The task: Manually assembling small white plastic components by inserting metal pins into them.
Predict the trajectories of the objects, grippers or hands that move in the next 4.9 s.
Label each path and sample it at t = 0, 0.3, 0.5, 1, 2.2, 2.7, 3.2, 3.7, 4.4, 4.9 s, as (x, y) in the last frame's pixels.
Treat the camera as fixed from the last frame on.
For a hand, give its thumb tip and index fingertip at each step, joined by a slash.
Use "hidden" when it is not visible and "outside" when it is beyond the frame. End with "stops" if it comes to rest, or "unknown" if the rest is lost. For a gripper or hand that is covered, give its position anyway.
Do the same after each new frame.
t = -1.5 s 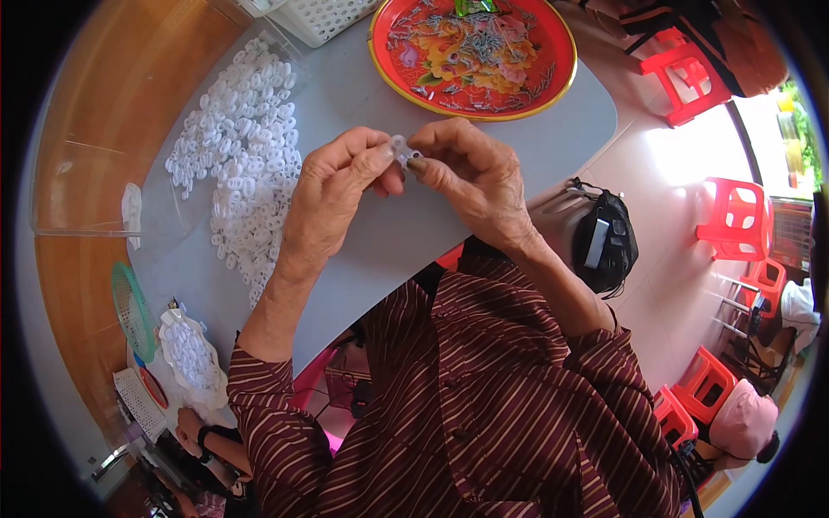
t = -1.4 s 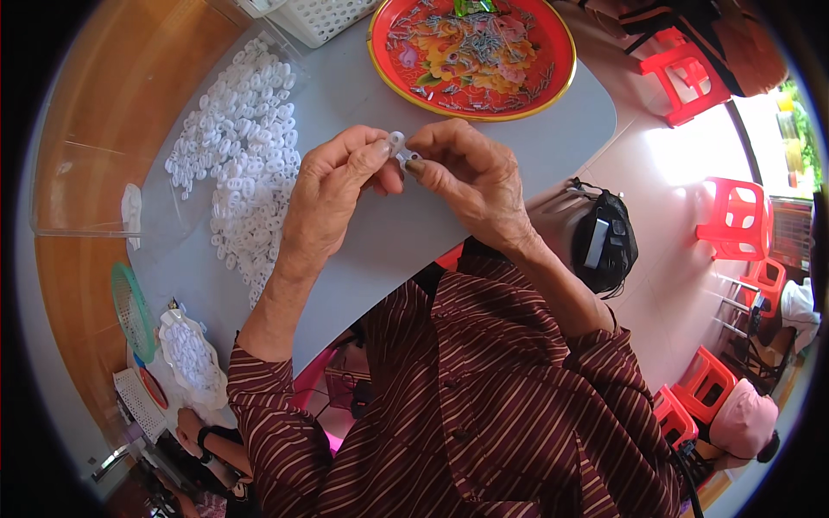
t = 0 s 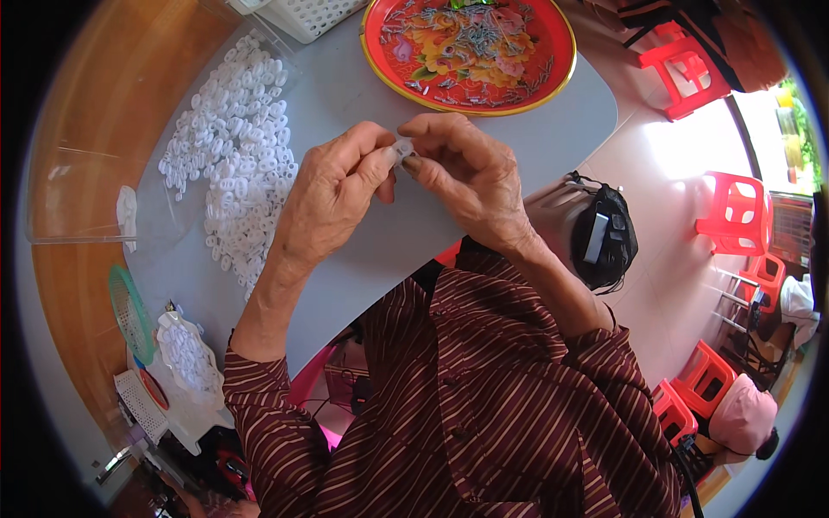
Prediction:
white plastic component assembly: (402, 150) (401, 146) (398, 156) (400, 171) (403, 174) hidden hidden hidden hidden hidden
white plastic piece with holes: hidden hidden hidden (358, 150) (358, 150) (358, 150) (364, 146) (355, 151) (355, 145) (372, 170)
left hand: (391, 146)/(394, 153) (395, 147)/(398, 161) (381, 146)/(381, 164) (382, 164)/(375, 174) (388, 164)/(392, 173) (442, 221)/(437, 210) (451, 238)/(448, 218) (446, 236)/(448, 221) (371, 190)/(389, 206) (356, 169)/(370, 184)
right hand: (416, 163)/(412, 130) (416, 162)/(413, 130) (404, 179)/(403, 137) (401, 191)/(401, 154) (407, 190)/(408, 162) outside (371, 140)/(372, 136) (373, 140)/(375, 132) (368, 146)/(355, 132) (385, 162)/(371, 146)

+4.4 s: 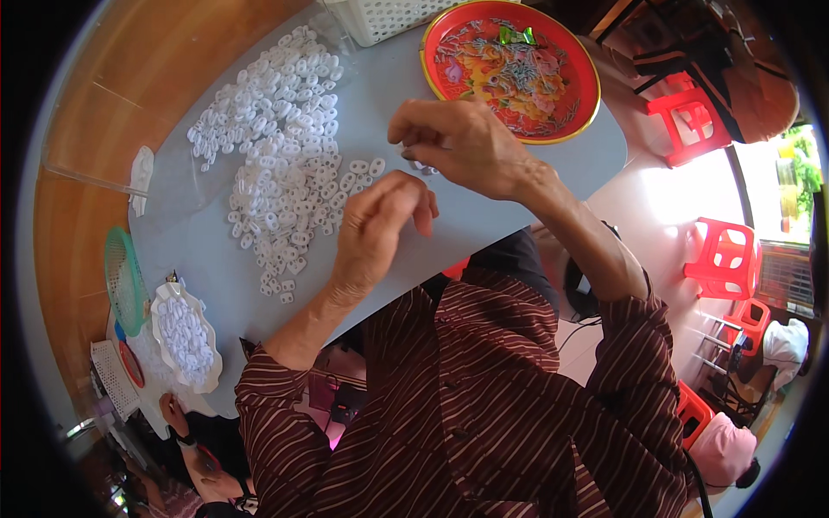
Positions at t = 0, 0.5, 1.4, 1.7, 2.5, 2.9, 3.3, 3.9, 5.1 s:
white plastic piece with holes: (402, 148) (417, 173) (417, 174) (420, 174) (422, 175) (439, 184) (443, 190) (436, 179) (441, 176)
left hand: (415, 190)/(427, 208) (404, 169)/(413, 185) (421, 180)/(427, 184) (420, 179)/(427, 188) (423, 177)/(432, 182) (436, 184)/(441, 190) (441, 188)/(445, 193) (429, 175)/(437, 184) (435, 175)/(442, 180)
right hand: (415, 151)/(406, 136) (433, 167)/(425, 150) (447, 179)/(443, 176) (449, 179)/(446, 174) (442, 179)/(443, 174) (509, 97)/(506, 88) (501, 96)/(506, 93) (470, 183)/(462, 178) (457, 169)/(455, 155)

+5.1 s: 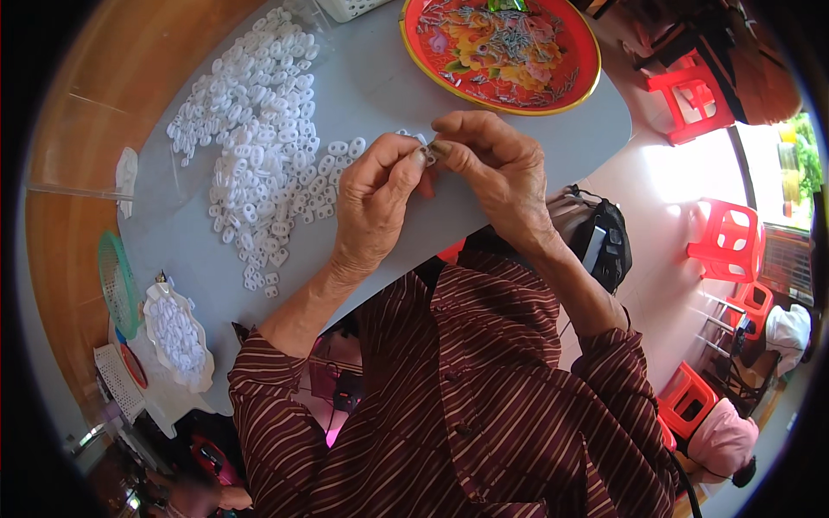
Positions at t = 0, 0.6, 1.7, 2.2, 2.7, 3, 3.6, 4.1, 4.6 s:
white plastic piece with holes: hidden hidden hidden hidden hidden (347, 132) (413, 149) (418, 146) (406, 146)
left hand: (419, 154)/(428, 159) (421, 154)/(428, 157) (419, 152)/(430, 156) (335, 138)/(339, 128) (340, 150)/(329, 147) (347, 145)/(341, 137) (400, 166)/(410, 128) (411, 153)/(421, 158) (387, 145)/(409, 145)
right hand: (444, 147)/(441, 131) (431, 140)/(441, 144) (437, 145)/(445, 145) (437, 148)/(440, 145) (422, 161)/(427, 149) (423, 161)/(428, 149) (440, 144)/(435, 140) (437, 148)/(434, 142) (428, 161)/(420, 140)

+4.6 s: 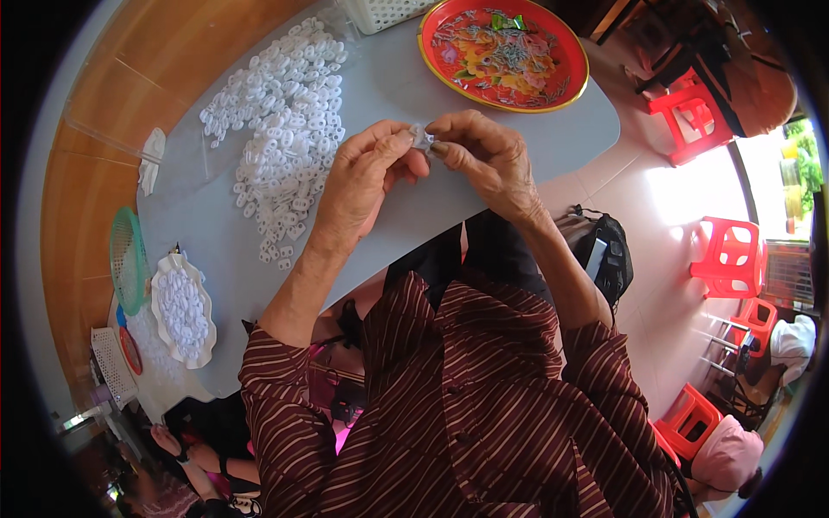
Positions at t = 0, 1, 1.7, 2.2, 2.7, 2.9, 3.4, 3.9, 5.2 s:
white plastic piece with holes: (427, 142) (429, 137) (436, 137) (440, 140) (442, 140) (441, 142) (438, 143) (443, 142) (443, 149)
white plastic piece with holes: (421, 137) (425, 135) (434, 130) (440, 132) (441, 128) (441, 129) (434, 128) (442, 133) (440, 145)
left hand: (405, 133)/(423, 137) (416, 131)/(424, 142) (426, 121)/(421, 137) (430, 122)/(426, 136) (431, 122)/(430, 136) (429, 123)/(429, 137) (422, 120)/(421, 136) (430, 126)/(426, 139) (432, 130)/(427, 143)
right hand: (439, 151)/(433, 134) (445, 144)/(439, 128) (445, 146)/(446, 122) (453, 147)/(454, 124) stops

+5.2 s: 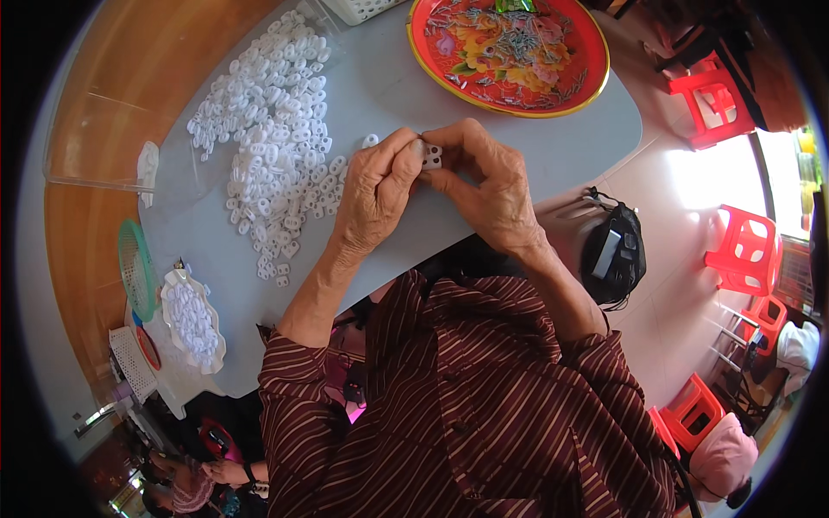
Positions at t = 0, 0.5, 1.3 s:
white plastic piece with holes: (433, 158) (434, 161) (436, 51)
white plastic piece with holes: (429, 154) (430, 158) (432, 49)
left hand: (419, 140)/(416, 150) (421, 147)/(417, 156) (439, 180)/(437, 184)
right hand: (431, 176)/(435, 142) (432, 177)/(436, 151) (444, 56)/(439, 47)

